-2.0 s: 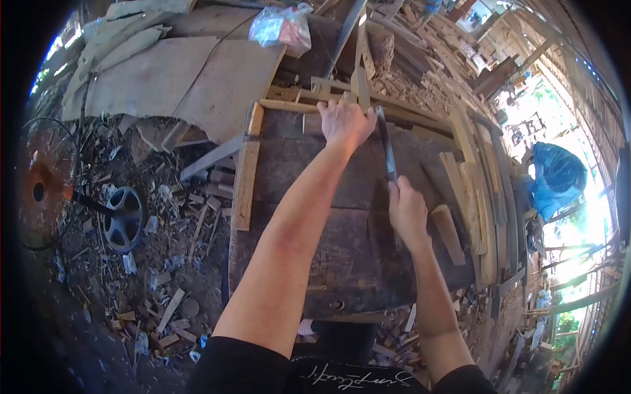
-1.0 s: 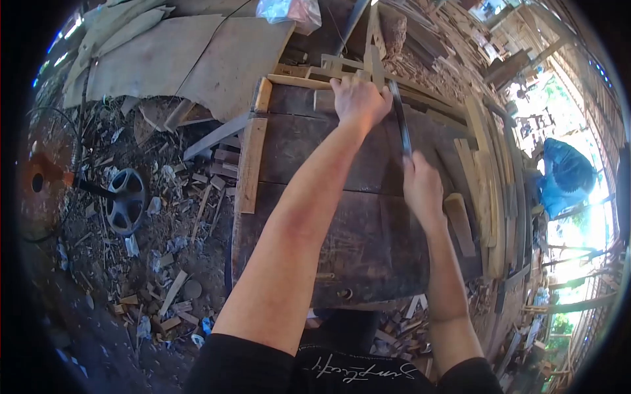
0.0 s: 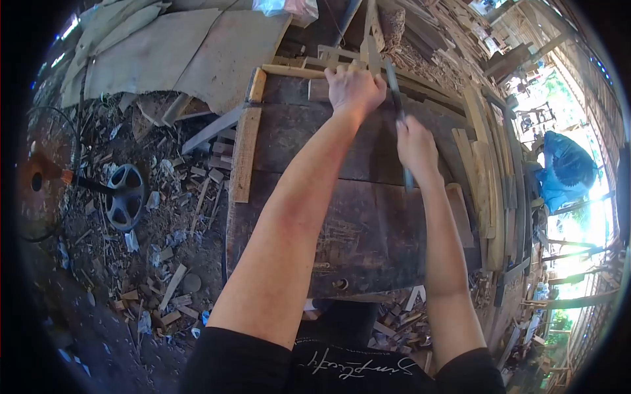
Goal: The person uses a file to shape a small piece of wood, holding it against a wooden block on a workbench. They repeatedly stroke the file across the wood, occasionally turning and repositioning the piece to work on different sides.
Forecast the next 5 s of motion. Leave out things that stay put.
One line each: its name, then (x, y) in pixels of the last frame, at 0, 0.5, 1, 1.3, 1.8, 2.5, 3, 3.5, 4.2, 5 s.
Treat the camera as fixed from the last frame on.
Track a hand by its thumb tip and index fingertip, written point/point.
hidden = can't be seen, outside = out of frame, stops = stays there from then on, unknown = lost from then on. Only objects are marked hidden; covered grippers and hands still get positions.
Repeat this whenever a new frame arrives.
long metal file: (398, 106) (400, 107) (405, 110) (406, 119) (402, 101) (406, 120) (406, 125) (405, 113) (404, 112) (403, 101)
left hand: (376, 78)/(362, 81) (388, 84)/(367, 80) (394, 98)/(375, 84) (395, 100)/(379, 85) (393, 99)/(374, 85) (391, 98)/(373, 84) (388, 87)/(374, 86) stops
right hand: (399, 123)/(404, 130) (401, 130)/(406, 136) (404, 134)/(408, 138) (406, 141)/(408, 146) (400, 122)/(402, 125) (405, 143)/(404, 145) (405, 152)/(404, 151) (401, 141)/(400, 142) (402, 137)/(402, 137) (399, 122)/(397, 122)

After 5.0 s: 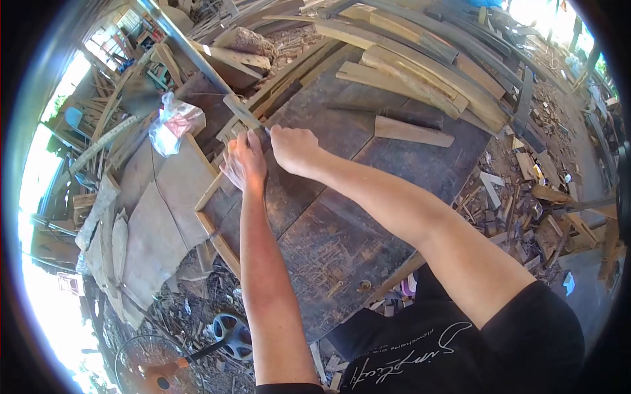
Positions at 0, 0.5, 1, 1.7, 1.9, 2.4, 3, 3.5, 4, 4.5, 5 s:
long metal file: (266, 129) (270, 130) (274, 136) (266, 128) (283, 144) (284, 143) (269, 133) (266, 131) (268, 133) (278, 140) (285, 141)
right hand: (281, 144)/(283, 143) (286, 144)/(288, 143) (292, 152)/(295, 150) (279, 141)/(283, 141) (301, 158)/(304, 155) (301, 158)/(303, 154) (283, 148)/(287, 144) (280, 144)/(283, 141) (284, 148)/(286, 145) (294, 156)/(297, 153) (303, 158)/(305, 155)

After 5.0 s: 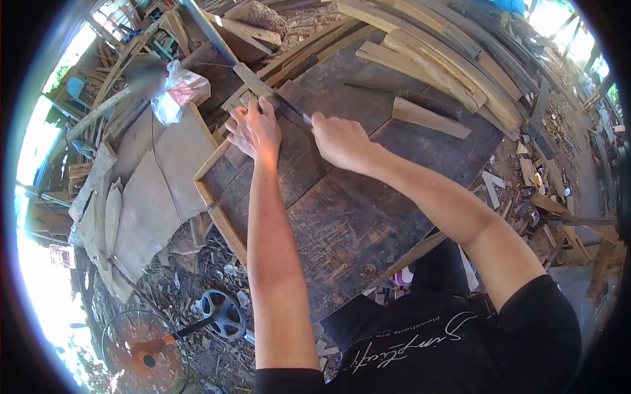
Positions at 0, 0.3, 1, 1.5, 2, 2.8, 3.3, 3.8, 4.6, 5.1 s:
long metal file: (299, 112) (288, 102) (284, 98) (280, 94) stops
right hand: (317, 132)/(319, 129) (306, 117)/(307, 114) (304, 115)/(306, 111) (298, 111)/(301, 108) (295, 110)/(299, 107) (299, 111)/(304, 108) (295, 109)/(298, 105) (299, 110)/(302, 106) (296, 111)/(305, 109) (294, 108)/(299, 106)

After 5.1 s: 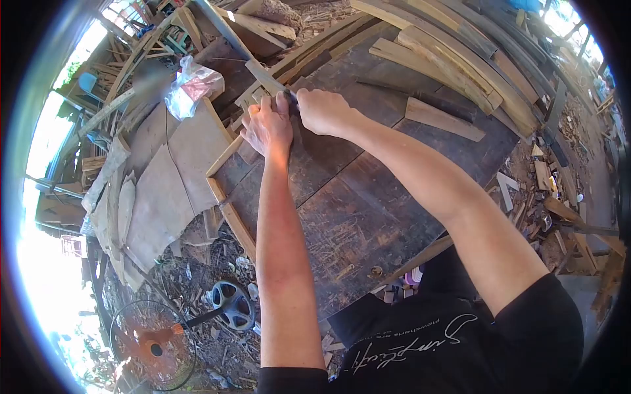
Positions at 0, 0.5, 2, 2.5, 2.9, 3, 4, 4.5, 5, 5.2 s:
long metal file: (290, 94) (292, 95) (315, 110) (360, 72) (343, 94) (333, 108) (314, 121) (313, 121) (324, 131) (307, 113)
small dark wood piece: (272, 120) (273, 121) (273, 120) (280, 118) (274, 137) (273, 134) (285, 132) (284, 131) stops
left hand: (281, 96)/(271, 103) (281, 96)/(270, 102) (281, 95)/(271, 104) (297, 108)/(278, 104) (300, 118)/(286, 112) (296, 109)/(287, 117) (290, 107)/(287, 117) stops
right hand: (306, 107)/(311, 104) (304, 108)/(312, 105) (333, 126)/(340, 123) (369, 105)/(370, 117) (358, 119)/(365, 123) (351, 134)/(360, 133) (333, 139)/(334, 138) (334, 141)/(336, 141) (344, 150)/(346, 148) (327, 131)/(328, 129)

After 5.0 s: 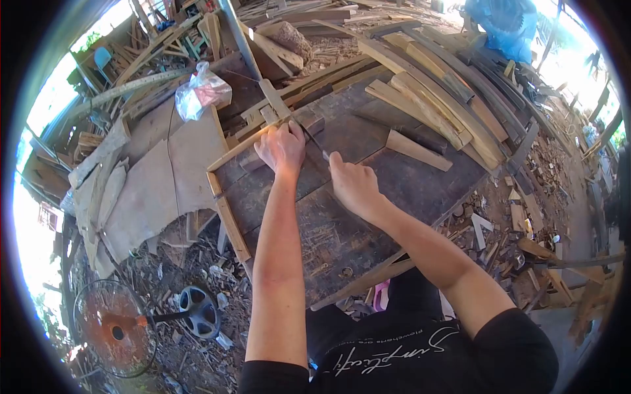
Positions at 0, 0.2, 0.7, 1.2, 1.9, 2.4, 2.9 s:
long metal file: (318, 147) (308, 131) (293, 128) (302, 139) (285, 118) (285, 116) (368, 96)
small dark wood piece: (282, 141) (282, 141) (265, 131) stops
left hand: (292, 122)/(287, 132) (292, 121)/(287, 130) (271, 113)/(269, 119) stops
right hand: (333, 164)/(334, 163) (321, 148)/(322, 146) (311, 146)/(313, 146) (318, 158)/(320, 158) (297, 131)/(298, 129) (295, 130)/(298, 127) (386, 117)/(395, 116)

